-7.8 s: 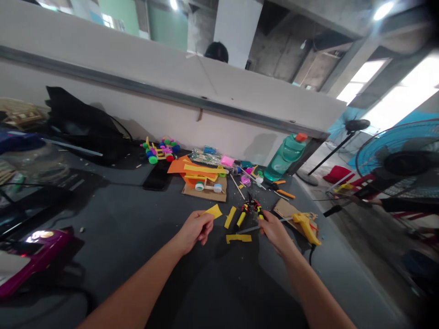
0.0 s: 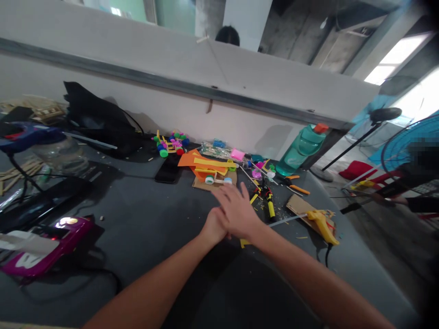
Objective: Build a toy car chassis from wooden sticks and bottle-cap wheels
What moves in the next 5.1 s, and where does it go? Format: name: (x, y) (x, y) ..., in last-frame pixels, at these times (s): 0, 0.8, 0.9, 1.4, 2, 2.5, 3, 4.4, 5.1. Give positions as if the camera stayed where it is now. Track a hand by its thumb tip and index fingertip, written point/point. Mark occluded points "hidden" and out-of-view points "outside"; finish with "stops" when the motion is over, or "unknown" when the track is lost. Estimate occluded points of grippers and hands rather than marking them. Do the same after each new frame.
yellow rectangular craft sheet piece: hidden (239, 216) (241, 218) (246, 220) stops
short wooden stick: hidden hidden (246, 192) (248, 222) (248, 221) (248, 219) (252, 219) hidden hidden
left hand: (240, 214)/(242, 219) (234, 212)/(234, 217) (236, 212)/(235, 219) (246, 213)/(245, 218) (249, 215)/(248, 216) (246, 213)/(245, 222) (249, 216)/(246, 221) (252, 222)/(246, 227) (251, 222)/(249, 227)
right hand: (214, 208)/(214, 192) (248, 187)/(247, 188) (251, 196)/(251, 198) (258, 220)/(255, 221) (255, 222)/(252, 222) (257, 221)/(254, 222) stops

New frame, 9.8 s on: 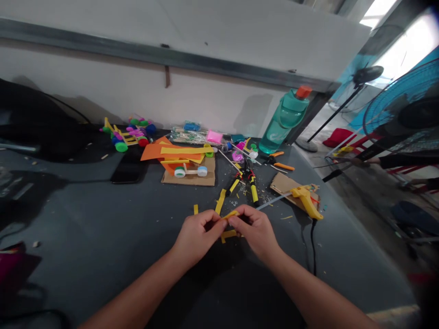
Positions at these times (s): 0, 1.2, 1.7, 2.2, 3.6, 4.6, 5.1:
yellow rectangular craft sheet piece: (230, 216) (165, 219) (175, 191) (181, 173) (229, 218) (228, 221) (229, 223)
right hand: (230, 218)/(232, 221) (167, 213)/(169, 217) unknown

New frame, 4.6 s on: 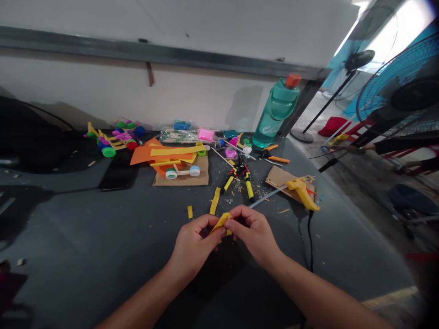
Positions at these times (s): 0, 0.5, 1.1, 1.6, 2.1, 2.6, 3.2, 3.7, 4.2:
yellow rectangular craft sheet piece: (222, 222) (222, 224) (222, 220) (221, 221) (221, 221) (217, 218) (207, 214) (203, 212) (198, 209)
black and yellow snips: (241, 174) (241, 174) (241, 174) (241, 174) (241, 174) (241, 174) (241, 174) (240, 171) (252, 179)
short wooden stick: hidden (225, 231) (225, 222) (225, 223) (225, 224) hidden hidden hidden hidden
left hand: (228, 228)/(227, 227) (224, 224)/(228, 235) (227, 226)/(225, 235) (226, 227)/(224, 233) (226, 229)/(226, 234) (216, 218)/(212, 224) (208, 211)/(209, 219) (199, 209)/(206, 210) (194, 204)/(201, 204)
right hand: (224, 222)/(227, 223) (226, 219)/(230, 223) (225, 219)/(228, 221) (226, 219)/(228, 221) (227, 219)/(228, 222) (214, 230)/(224, 235) (222, 216)/(223, 220) (224, 186)/(248, 171) (245, 178)/(241, 182)

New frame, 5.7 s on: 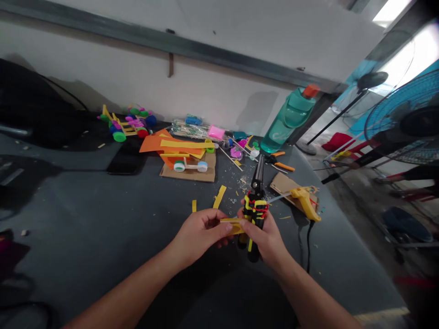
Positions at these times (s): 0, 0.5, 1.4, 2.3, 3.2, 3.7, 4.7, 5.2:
yellow rectangular craft sheet piece: (233, 227) (235, 228) (208, 196) (200, 189) stops
black and yellow snips: (255, 207) (258, 208) (241, 224) (230, 237) (232, 236) (233, 235) (229, 226) (229, 232)
short wooden stick: (230, 221) (231, 222) (208, 190) (199, 183) stops
left hand: (233, 225)/(231, 229) (231, 226)/(233, 231) (202, 193)/(203, 195) (191, 188)/(195, 189) stops
right hand: (241, 221)/(245, 206) (241, 220)/(246, 205) (230, 239)/(232, 214) (222, 258)/(217, 226) (225, 256)/(221, 230) (228, 253)/(225, 231) (229, 241)/(220, 225) (227, 249)/(218, 228)

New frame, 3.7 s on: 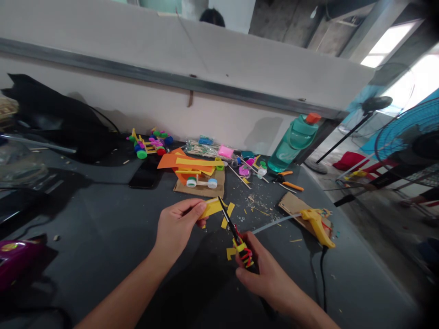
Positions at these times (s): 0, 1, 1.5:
black and yellow snips: (244, 253) (241, 242) (240, 248)
right hand: (238, 272)/(235, 249) (240, 259)/(230, 242) (237, 267)/(228, 245)

